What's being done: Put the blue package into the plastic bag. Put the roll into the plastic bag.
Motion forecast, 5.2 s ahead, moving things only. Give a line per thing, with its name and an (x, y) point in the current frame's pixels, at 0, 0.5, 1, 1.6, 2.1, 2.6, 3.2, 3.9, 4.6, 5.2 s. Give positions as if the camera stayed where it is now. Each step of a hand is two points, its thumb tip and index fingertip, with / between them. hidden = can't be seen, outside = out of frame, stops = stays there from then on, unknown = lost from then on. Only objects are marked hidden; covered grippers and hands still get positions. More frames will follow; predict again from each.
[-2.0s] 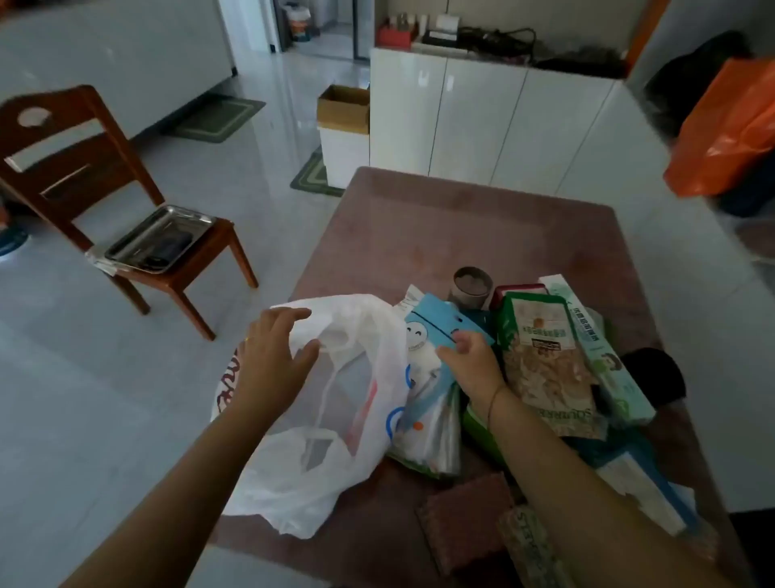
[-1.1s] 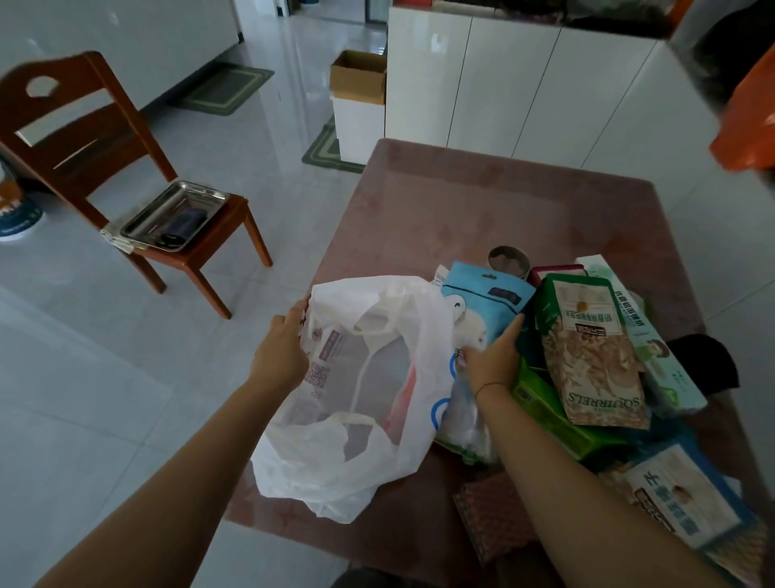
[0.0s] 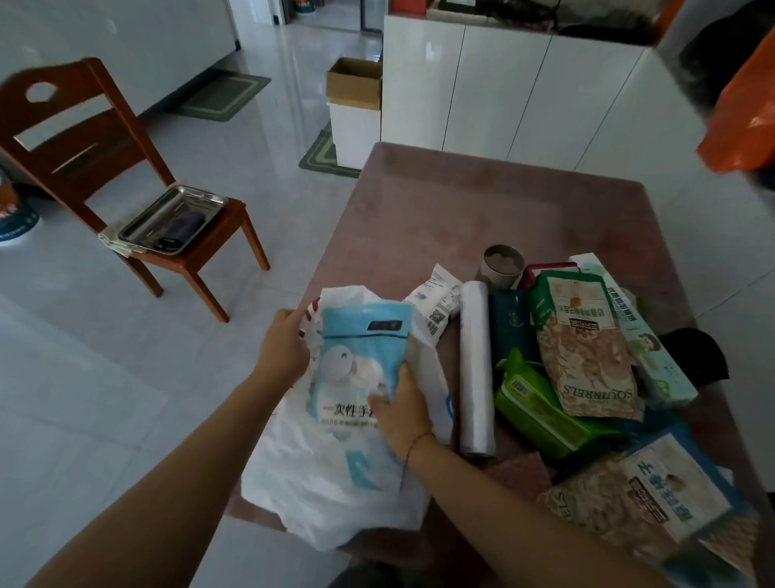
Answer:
white plastic bag: (339, 430) (360, 409) (371, 406) (371, 386) (370, 379) (378, 367) (360, 364) (378, 355) (355, 365) (352, 366)
blue package of disposable gloves: (358, 382) (401, 367) (376, 381) (383, 333) stops
white plastic-wrapped roll: (476, 367) (476, 367) (476, 367) (476, 367) (476, 367) (476, 367) (476, 367) (494, 366) (485, 372) (523, 296)
left hand: (308, 333)/(309, 309) (313, 302)/(322, 285) (315, 333)/(322, 319) (376, 440)/(356, 410) (349, 397)/(351, 391) (370, 342)/(389, 356) (375, 255)/(377, 247) (399, 343)/(394, 293) (333, 332)/(321, 301) (323, 374)/(305, 345)
right hand: (371, 393)/(384, 364) (421, 373)/(426, 361) (386, 389)/(392, 376) (399, 295)/(422, 264) (446, 283)/(440, 254) (424, 275)/(472, 264) (463, 304)/(447, 293) (479, 332)/(488, 316) (463, 352)/(496, 315) (491, 279)/(510, 274)

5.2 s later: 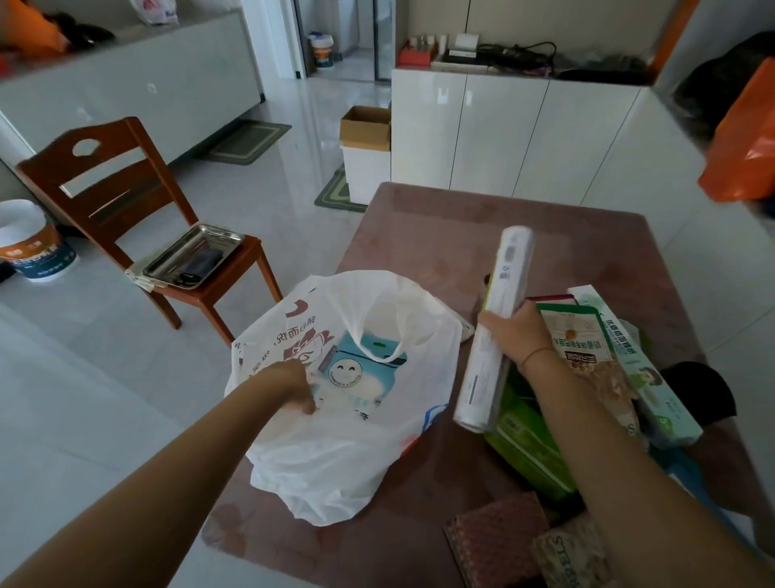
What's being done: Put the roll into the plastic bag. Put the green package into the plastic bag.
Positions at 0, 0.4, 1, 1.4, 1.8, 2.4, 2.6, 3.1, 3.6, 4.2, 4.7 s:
white plastic bag: (345, 398) (344, 390) (363, 379) (350, 433) (350, 420) (369, 435) (376, 421) (388, 415) (390, 410) (375, 414) (370, 422)
white plastic-wrapped roll: (494, 330) (466, 443) (394, 343) (388, 362) (373, 384) (394, 387) (408, 354) (415, 381) stops
green-topped bag of nuts: (584, 361) (584, 361) (584, 361) (584, 361) (584, 361) (584, 361) (584, 361) (584, 361) (571, 379) (588, 431) (384, 363)
left hand: (315, 405)/(300, 377) (369, 423)/(384, 399) (333, 584)/(363, 527) (357, 317)/(368, 299) (376, 261)/(381, 259) (374, 374)/(376, 282) (372, 357)/(386, 297) (363, 363)/(373, 295) (383, 376)/(376, 293) (371, 370)/(374, 290) (372, 363)/(368, 280)
right hand: (478, 312)/(499, 307) (428, 405)/(416, 402) (364, 355)/(401, 340) (351, 401)/(388, 376) (346, 420)/(377, 393) (372, 383)/(423, 370) (381, 373)/(424, 359) (445, 374)/(444, 366) (553, 368)/(572, 374) (584, 408)/(535, 404) (381, 360)/(379, 367)

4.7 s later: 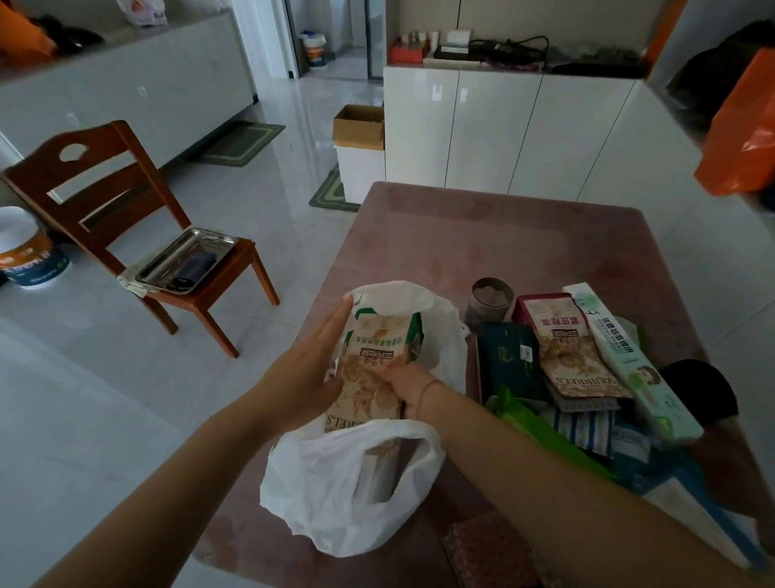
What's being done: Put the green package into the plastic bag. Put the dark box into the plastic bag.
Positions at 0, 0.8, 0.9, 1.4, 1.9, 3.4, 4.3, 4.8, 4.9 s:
white plastic bag: (357, 434) (376, 429) (374, 427) (362, 423) (360, 437) (361, 429) (361, 414) stops
bright green soft package: (545, 436) (520, 445) (514, 444) (408, 363) (328, 421) (375, 430) stops
dark green box: (511, 360) (511, 360) (511, 360) (511, 360) (511, 360) (342, 347) (356, 347) stops
red-topped bag of nuts: (567, 346) (567, 346) (567, 346) (567, 346) (567, 346) (567, 346) (556, 336) (556, 335) (552, 325)
left hand: (359, 371)/(353, 286) (364, 367)/(365, 286) (356, 362)/(358, 283) (329, 352)/(333, 276) (315, 350)/(353, 297) (323, 350)/(330, 283) (327, 351)/(335, 283) (331, 350)/(334, 281) (323, 353)/(329, 282)
right hand: (372, 366)/(370, 372) (499, 448)/(533, 392) (500, 460)/(529, 388) (397, 356)/(396, 357) (358, 415)/(358, 428) (317, 354)/(366, 312) (535, 332)/(564, 326) (519, 338)/(579, 319) (522, 325)/(577, 315)

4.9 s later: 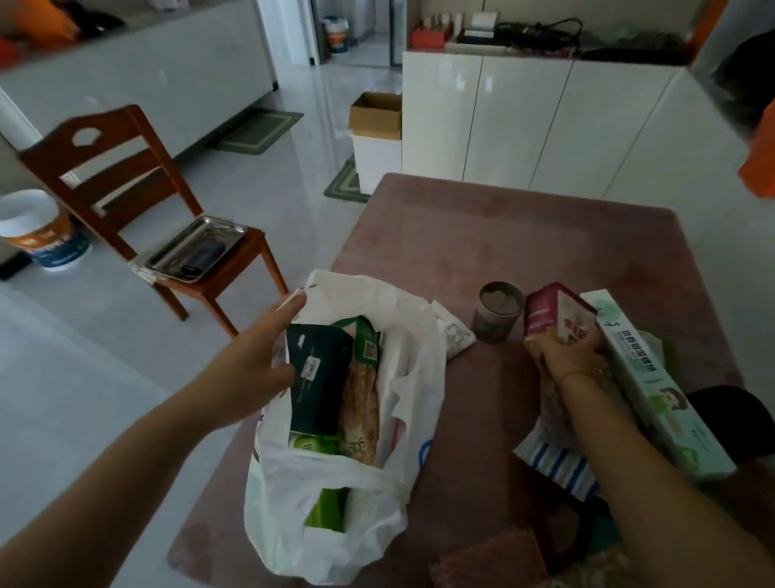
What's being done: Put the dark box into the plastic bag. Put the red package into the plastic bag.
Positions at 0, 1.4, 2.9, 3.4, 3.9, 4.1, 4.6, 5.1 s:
white plastic bag: (345, 436) (327, 448) (332, 436) (330, 439) (345, 433) (369, 436) (442, 436) (432, 435)
red-topped bag of nuts: (567, 339) (322, 446) (365, 427) stops
long white and green foil box: (658, 382) (658, 382) (383, 361) (402, 384) (419, 404) (446, 401) (468, 397) (447, 408)
left hand: (303, 363)/(313, 284) (331, 361)/(335, 285) (359, 289)/(357, 290) (375, 265)/(363, 274) (358, 293)/(344, 285) (387, 268)/(373, 285) (475, 250)/(451, 276) (414, 291)/(414, 320)
right hand: (533, 335)/(597, 327) (305, 424)/(335, 370) (363, 376)/(365, 366) unknown

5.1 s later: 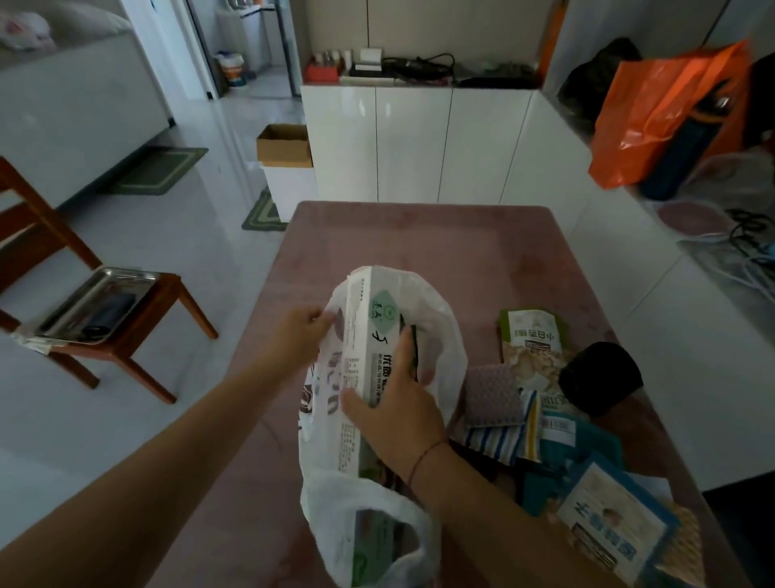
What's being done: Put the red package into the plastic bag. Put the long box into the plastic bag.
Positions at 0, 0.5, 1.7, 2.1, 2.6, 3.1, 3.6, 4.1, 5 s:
white plastic bag: (369, 436) (354, 435) (351, 424) (364, 425) (367, 421) (351, 427) (352, 420) (366, 429) (353, 420)
long white and green foil box: (373, 406) (354, 405) (316, 418) (334, 387) (344, 392) (361, 398) (363, 384) (344, 395) (345, 365)
left hand: (333, 310)/(337, 336) (299, 289)/(302, 305) (371, 245)/(364, 269) (368, 280)/(358, 274) (322, 392)/(329, 416) (280, 401)/(286, 426) (296, 413)/(307, 433) (350, 322)/(339, 337) (274, 304)/(280, 310)
right hand: (341, 387)/(405, 318) (339, 377)/(401, 318) (318, 372)/(388, 323) (353, 381)/(379, 310) (338, 356)/(392, 298) (356, 344)/(410, 291) (360, 335)/(394, 304) (337, 375)/(385, 323) (439, 330)/(469, 312)

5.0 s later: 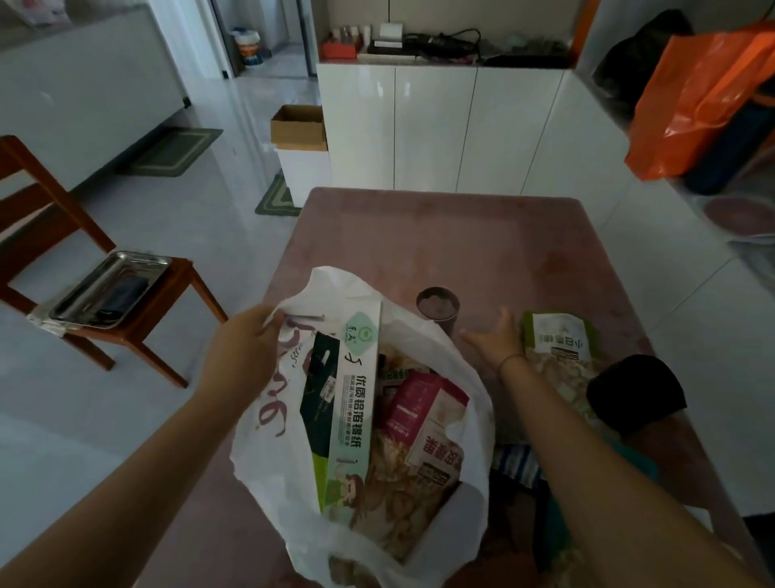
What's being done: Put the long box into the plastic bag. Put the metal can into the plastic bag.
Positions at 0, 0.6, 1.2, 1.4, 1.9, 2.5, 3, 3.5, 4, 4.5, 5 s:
white plastic bag: (363, 436) (369, 427) (368, 451) (368, 438) (291, 412) (283, 406) (323, 438) (313, 460) (321, 454) (349, 423) (408, 414)
metal can: (437, 309) (442, 276) (340, 362) (275, 418) (275, 418) (275, 418) hidden hidden hidden hidden hidden
small white printed packet: hidden hidden hidden hidden (394, 324) (391, 320) (461, 281) (280, 405) (310, 400) stops
left hand: (279, 307)/(286, 311) (293, 297)/(307, 307) (283, 291)/(300, 302) (268, 294)/(283, 303) (192, 300)/(200, 315) (204, 288)/(217, 301) (256, 289)/(265, 305) (281, 296)/(296, 307) (278, 295)/(290, 304) (301, 276)/(317, 291) (373, 320)/(334, 288)
right hand: (458, 335)/(491, 315) (435, 274)/(466, 239) (310, 426)/(298, 392) (460, 275)/(449, 274) (401, 333)/(409, 323) (391, 343)/(390, 345) (482, 272)/(490, 260) (316, 360)/(317, 352) (413, 400)/(408, 417) (482, 309)/(485, 325) (488, 318)/(489, 334)

